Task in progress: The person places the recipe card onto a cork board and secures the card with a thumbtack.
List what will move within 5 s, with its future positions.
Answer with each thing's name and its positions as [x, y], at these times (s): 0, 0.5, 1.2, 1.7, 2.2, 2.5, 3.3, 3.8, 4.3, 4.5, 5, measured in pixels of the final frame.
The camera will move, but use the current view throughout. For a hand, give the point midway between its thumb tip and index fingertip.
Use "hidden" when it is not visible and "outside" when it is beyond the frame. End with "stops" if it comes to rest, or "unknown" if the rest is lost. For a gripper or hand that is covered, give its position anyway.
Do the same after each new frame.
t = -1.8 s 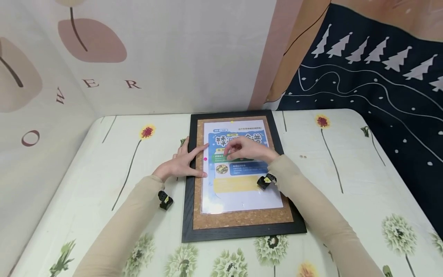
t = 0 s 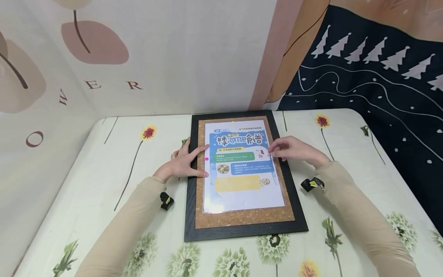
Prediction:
white thumbtack: [306, 156] [306, 156] [306, 156] [306, 156] [306, 156] [306, 156] [306, 155] [306, 151] [306, 146] [307, 146] [303, 145]
right hand: [265, 153] [273, 150] [289, 147] [298, 147] [301, 153] [301, 154] [301, 154] [304, 149] [303, 145] [304, 145] [297, 147]

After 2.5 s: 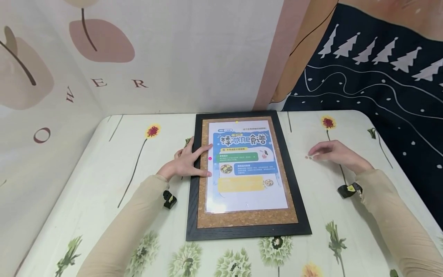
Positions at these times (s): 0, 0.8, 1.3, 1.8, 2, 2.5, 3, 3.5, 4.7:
white thumbtack: [311, 158] [310, 157] [311, 152] [311, 148] [312, 148] [308, 146] [296, 150] [289, 149] [281, 153]
right hand: [306, 156] [306, 155] [308, 150] [308, 147] [309, 146] [302, 148] [292, 149] [285, 149] [275, 153]

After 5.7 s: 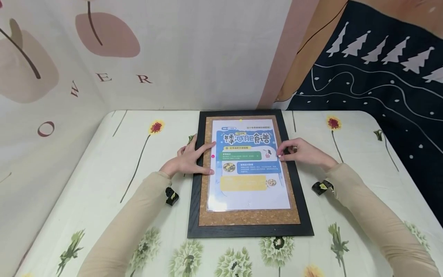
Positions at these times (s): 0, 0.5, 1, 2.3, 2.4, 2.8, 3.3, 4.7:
right hand: [272, 157] [272, 157] [272, 155] [273, 156] [272, 157] [272, 157] [272, 156] [288, 149]

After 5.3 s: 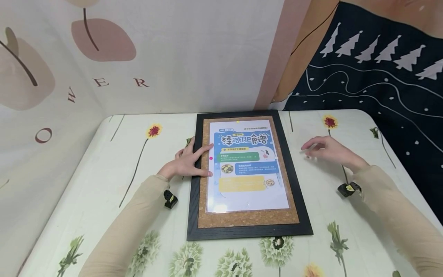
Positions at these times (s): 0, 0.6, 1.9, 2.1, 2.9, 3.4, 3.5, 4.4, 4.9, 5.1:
pale peach thumbtack: [308, 157] [308, 157] [308, 156] [307, 155] [305, 152] [298, 148] [295, 148] [279, 146] [270, 152] [265, 156]
right hand: [298, 151] [303, 155] [305, 154] [305, 153] [299, 152] [292, 149] [290, 148] [273, 147] [265, 153] [261, 156]

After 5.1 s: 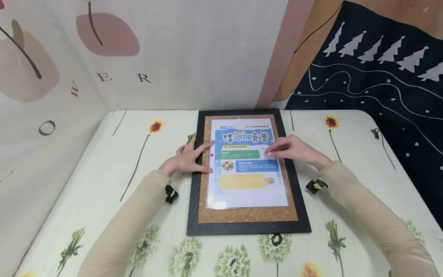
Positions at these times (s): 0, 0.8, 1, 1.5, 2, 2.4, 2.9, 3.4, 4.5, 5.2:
pale peach thumbtack: [266, 154] [256, 166] [254, 170] [249, 179] [246, 192] [247, 197] stops
right hand: [262, 154] [250, 168] [248, 170] [244, 179] [239, 195] [241, 200] stops

